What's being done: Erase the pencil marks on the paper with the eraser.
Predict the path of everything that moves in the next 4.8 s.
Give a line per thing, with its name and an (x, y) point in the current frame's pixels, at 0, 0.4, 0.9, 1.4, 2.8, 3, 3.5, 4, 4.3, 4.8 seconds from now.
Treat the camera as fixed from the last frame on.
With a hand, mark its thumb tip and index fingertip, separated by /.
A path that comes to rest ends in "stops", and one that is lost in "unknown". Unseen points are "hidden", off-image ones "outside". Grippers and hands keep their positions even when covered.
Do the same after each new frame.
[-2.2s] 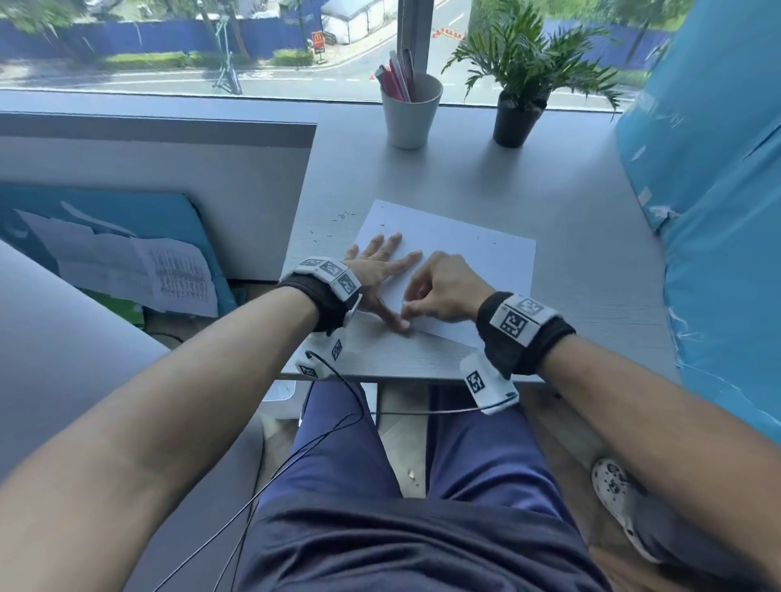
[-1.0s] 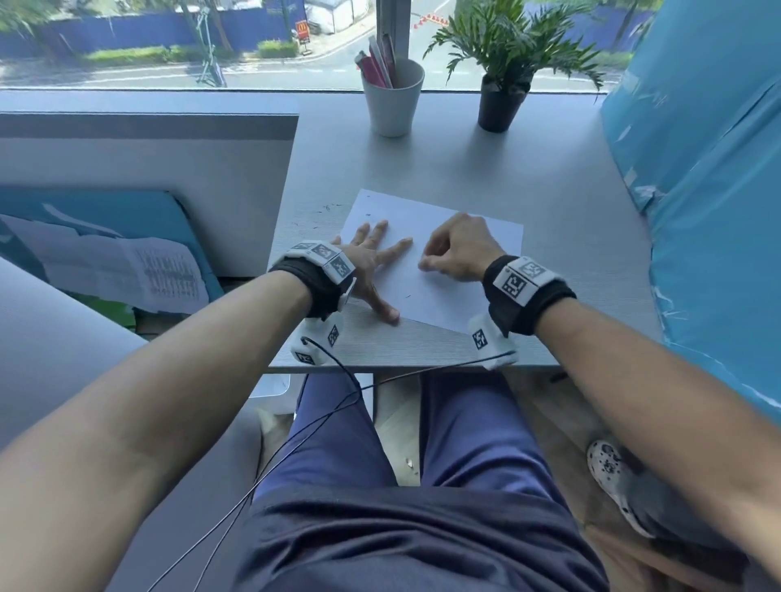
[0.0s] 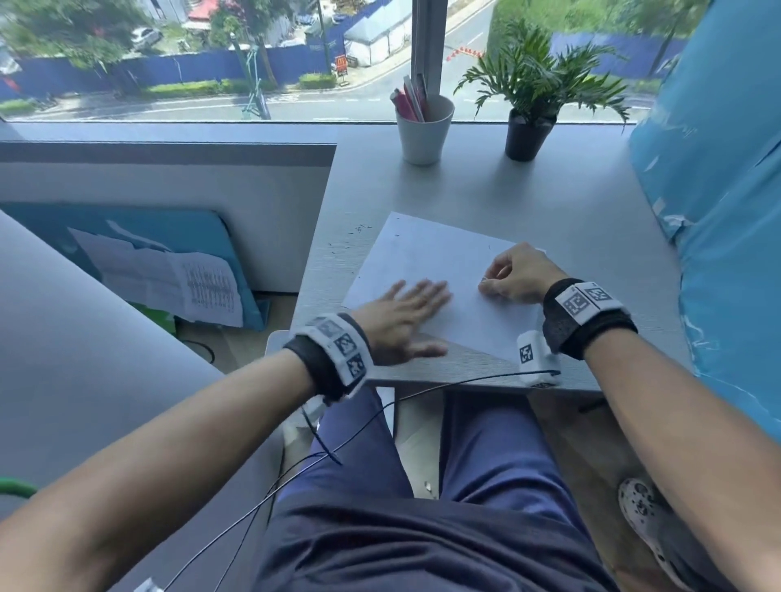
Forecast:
left hand: (444, 347)/(446, 292) (410, 311)/(407, 268) (405, 302)/(384, 259) (393, 324)/(407, 257) (390, 327)/(408, 254) (390, 326)/(409, 254) (391, 327)/(409, 254) (391, 327)/(410, 254) (392, 326)/(408, 253) (395, 325)/(405, 244)
right hand: (481, 286)/(487, 286) (481, 287)/(486, 286) (481, 288)/(486, 287) (440, 292)/(445, 287) (405, 297)/(408, 296) (407, 285)/(411, 283) (411, 277)/(417, 276) (410, 276)/(414, 275) (409, 277)/(411, 277) (410, 262)/(416, 260)

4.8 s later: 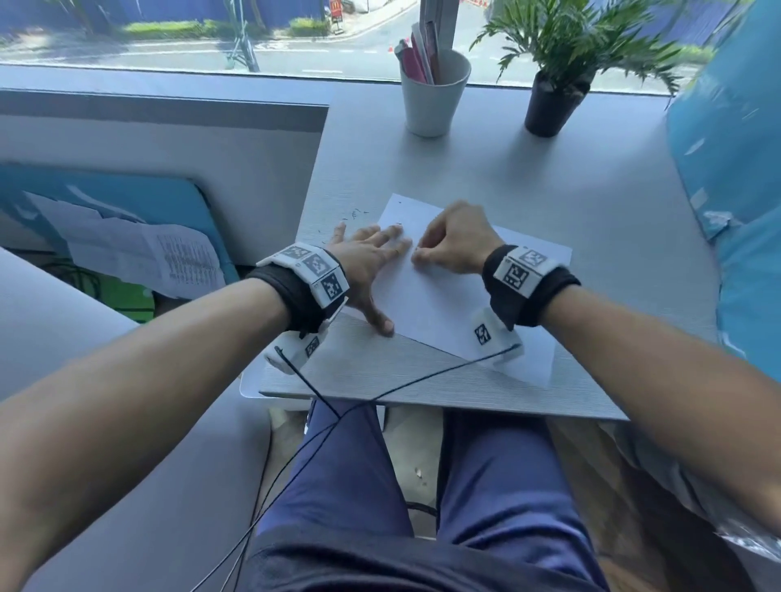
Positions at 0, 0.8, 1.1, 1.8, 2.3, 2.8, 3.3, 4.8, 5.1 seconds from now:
left hand: (393, 334)/(407, 236) (390, 335)/(410, 238) (391, 335)/(410, 238) (480, 383)/(500, 327) (474, 393)/(500, 332) (420, 300)/(427, 222) (414, 307)/(416, 220) (417, 316)/(416, 221) (415, 318)/(416, 216)
right hand: (413, 260)/(420, 258) (416, 248)/(421, 248) (421, 246)/(428, 243) (477, 270)/(481, 265) (475, 269)/(481, 265) (478, 271)/(482, 268) (420, 259)/(424, 259) (432, 231)/(437, 229) (416, 263)/(420, 263)

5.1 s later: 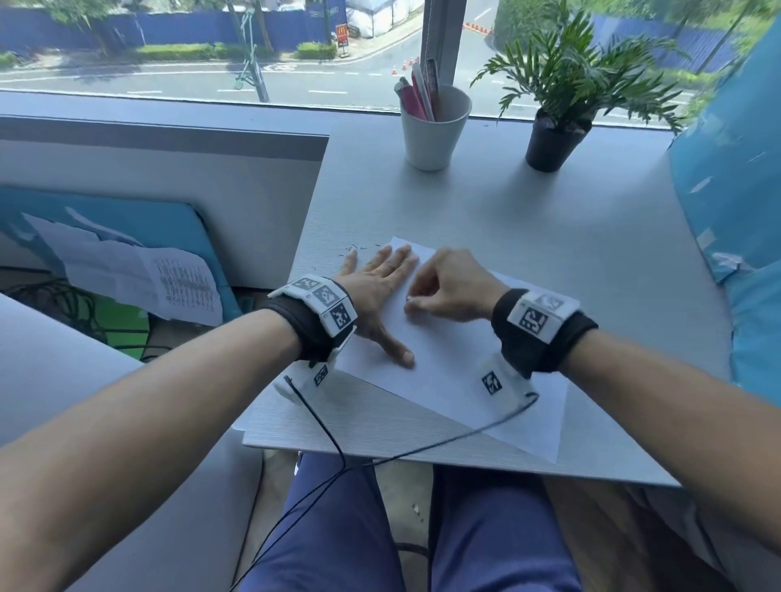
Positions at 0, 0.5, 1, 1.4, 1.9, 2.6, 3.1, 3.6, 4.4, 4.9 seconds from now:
left hand: (411, 363)/(414, 253) (411, 364)/(415, 254) (412, 363)/(407, 248) (411, 364)/(408, 249) (433, 350)/(428, 270) (438, 315)/(435, 259) (424, 341)/(418, 249) (426, 342)/(419, 250) (453, 353)/(441, 274) (415, 337)/(402, 270)
right hand: (412, 304)/(417, 304) (425, 258)/(429, 256) (417, 269)/(423, 270) (420, 254)/(426, 253) (483, 299)/(489, 297) (484, 299)/(488, 296) (455, 279)/(462, 275) (426, 266)/(432, 263) (505, 319)/(516, 319) (505, 318)/(512, 317)

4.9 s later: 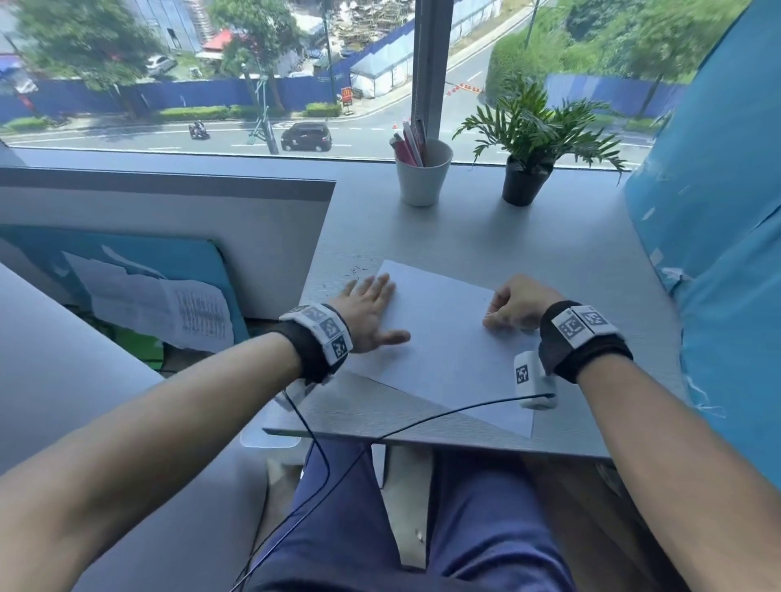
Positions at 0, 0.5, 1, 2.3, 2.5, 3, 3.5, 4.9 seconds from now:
left hand: (409, 338)/(398, 285) (393, 316)/(382, 274) (387, 327)/(384, 266) (384, 351)/(384, 266) (385, 350)/(384, 266) (385, 353)/(391, 271) stops
right hand: (485, 323)/(492, 322) (485, 324)/(493, 323) (403, 286)/(406, 284) (386, 284)/(393, 287) (389, 278)/(395, 279) (391, 284)/(396, 284) (389, 294)/(393, 295) (404, 313)/(408, 310)

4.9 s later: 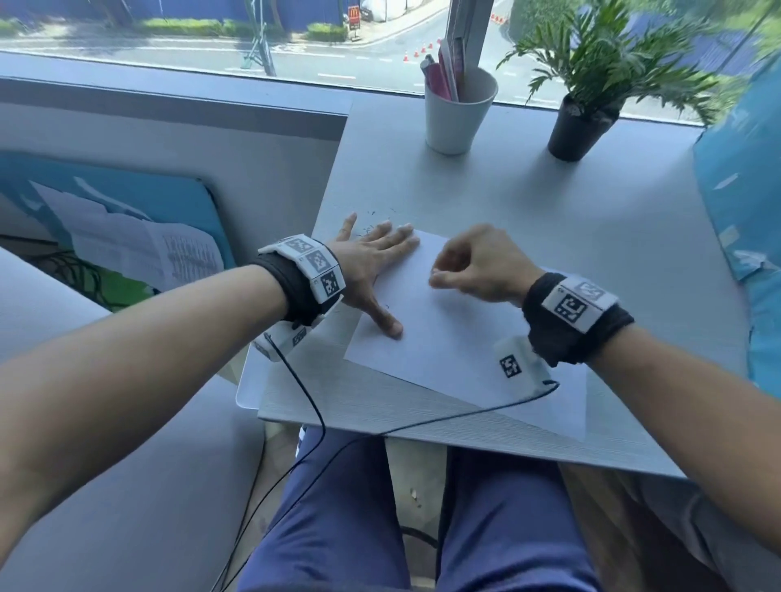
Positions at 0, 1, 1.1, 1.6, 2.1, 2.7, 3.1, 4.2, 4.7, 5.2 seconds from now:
left hand: (403, 334)/(416, 236) (387, 349)/(408, 256) (387, 350)/(407, 255) (386, 350)/(408, 256) (385, 352)/(414, 262) (385, 354)/(413, 261) (386, 353)/(413, 259) (422, 377)/(426, 309) (418, 309)/(404, 250) (419, 286)/(387, 227)
right hand: (429, 289)/(434, 285) (414, 274)/(419, 279) (398, 312)/(409, 317) (409, 280)/(415, 281) (408, 305)/(413, 307) (411, 310)/(413, 308) (411, 305)/(414, 301) (475, 301)/(482, 299) stops

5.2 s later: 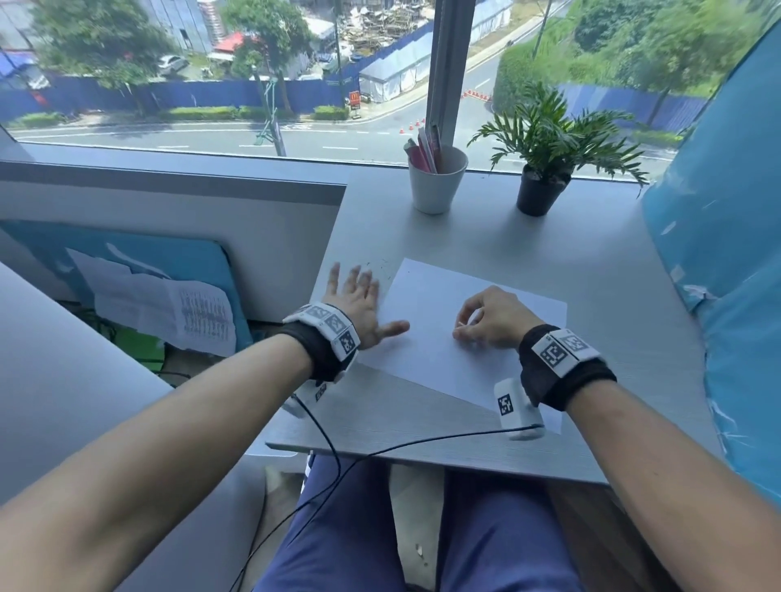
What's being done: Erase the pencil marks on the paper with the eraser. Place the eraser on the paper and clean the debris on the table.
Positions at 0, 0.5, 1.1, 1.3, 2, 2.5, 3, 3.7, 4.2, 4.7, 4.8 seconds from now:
white sheet of paper: (466, 336) (466, 336) (465, 347) (466, 353) (478, 347) (470, 339) (436, 288) (561, 216) (547, 314) (588, 314) (588, 314)
small white eraser: (473, 317) (474, 318) hidden hidden hidden hidden hidden hidden hidden (571, 343) (578, 344)
left hand: (407, 324)/(379, 275) (415, 288)/(384, 253) (430, 318)/(414, 270) (432, 327)/(406, 275) (443, 327)/(401, 289) (421, 301)/(402, 269) (381, 235)/(369, 221) (455, 309)/(476, 255) (533, 371)/(528, 352) (450, 356)/(456, 313) (417, 346)/(414, 302)
right hand: (455, 334)/(460, 333) (455, 334)/(460, 333) (489, 326)/(495, 323) (534, 338)/(540, 336) (516, 328)/(526, 329) (531, 310)/(544, 309) (507, 270)/(516, 264) (602, 241)/(606, 243) (610, 345)/(611, 345) (557, 370)/(581, 336) (562, 371)/(587, 341)

